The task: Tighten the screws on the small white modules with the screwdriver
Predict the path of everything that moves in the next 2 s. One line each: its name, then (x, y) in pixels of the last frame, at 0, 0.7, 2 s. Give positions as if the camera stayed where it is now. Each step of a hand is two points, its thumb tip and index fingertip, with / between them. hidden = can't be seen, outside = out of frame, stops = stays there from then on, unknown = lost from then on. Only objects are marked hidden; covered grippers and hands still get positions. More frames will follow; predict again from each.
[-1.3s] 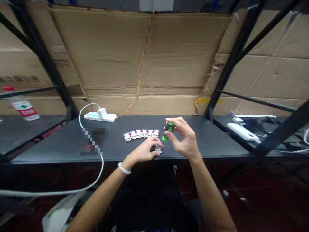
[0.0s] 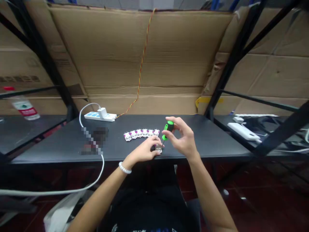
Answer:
green and black screwdriver: (166, 135) (184, 128) (171, 136)
small white module: (158, 150) (159, 150) (154, 141)
left hand: (160, 153)/(164, 149) (161, 154)/(165, 149) (153, 149)/(159, 148)
right hand: (163, 132)/(164, 119) (187, 115)/(188, 115) (172, 143)/(171, 137)

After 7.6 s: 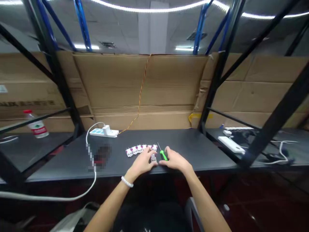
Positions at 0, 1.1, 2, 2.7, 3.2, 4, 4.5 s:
green and black screwdriver: (162, 153) (171, 144) (163, 150) (163, 149) stops
right hand: (161, 162)/(164, 153) (177, 135)/(177, 131) (160, 143)/(163, 136) (164, 141)/(163, 133) (163, 140)/(163, 133) (166, 139)/(163, 130) (166, 140)/(163, 129)

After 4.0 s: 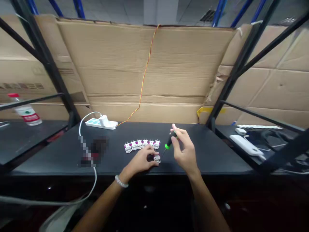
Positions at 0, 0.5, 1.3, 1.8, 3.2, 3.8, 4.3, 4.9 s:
green and black screwdriver: (168, 145) (166, 145) (167, 143) (172, 140) (172, 145) (169, 144) stops
right hand: (173, 137)/(170, 127) (172, 138)/(169, 125) (168, 139)/(171, 125) (166, 137)/(171, 129) (172, 139)/(175, 125) (171, 138)/(171, 127) (173, 139)/(169, 126) (168, 138)/(176, 124)

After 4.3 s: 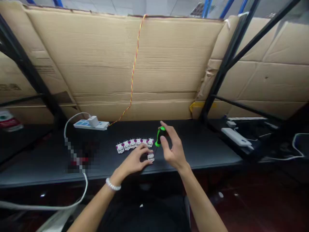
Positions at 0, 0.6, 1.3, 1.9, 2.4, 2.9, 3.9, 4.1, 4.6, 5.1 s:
right hand: (163, 136)/(159, 123) (159, 136)/(167, 121) (158, 139)/(159, 127) (162, 138)/(160, 124) (165, 137)/(163, 121) (162, 138)/(162, 125) (160, 139)/(159, 123) (160, 138)/(159, 125) (164, 136)/(165, 121) (162, 137)/(162, 122)

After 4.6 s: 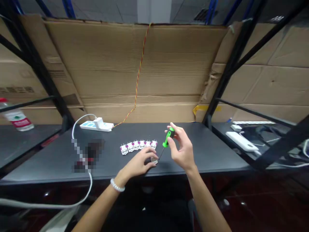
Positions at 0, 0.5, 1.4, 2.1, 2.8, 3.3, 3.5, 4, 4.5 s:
green and black screwdriver: (166, 142) (164, 144) (163, 144) (165, 144) (168, 143) (178, 141) (184, 138) (183, 139) (164, 143)
left hand: (156, 164)/(159, 161) (156, 164)/(158, 161) (156, 164)/(159, 161) (156, 161)/(157, 164) (153, 159)/(155, 162) (162, 154)/(161, 157) (166, 151)/(164, 154) (154, 155)/(158, 155) (153, 163)/(158, 158)
right hand: (168, 138)/(169, 124) (166, 139)/(166, 125) (167, 139)/(166, 125) (168, 141)/(168, 125) (173, 139)/(173, 123) (182, 137)/(184, 121) (188, 135)/(191, 119) (187, 133)/(193, 119) (164, 139)/(166, 128)

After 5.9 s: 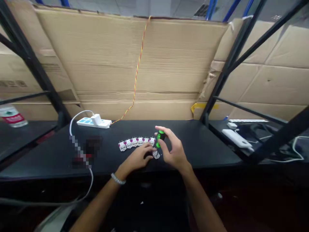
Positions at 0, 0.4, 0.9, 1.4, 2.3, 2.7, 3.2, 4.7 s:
left hand: (152, 157)/(157, 153) (157, 162)/(158, 153) stops
right hand: (160, 141)/(156, 128) (162, 135)/(161, 127) (166, 135)/(162, 126) (159, 139)/(159, 128) (165, 136)/(161, 125) (166, 135)/(162, 123) (166, 137)/(161, 126) (166, 137)/(163, 122)

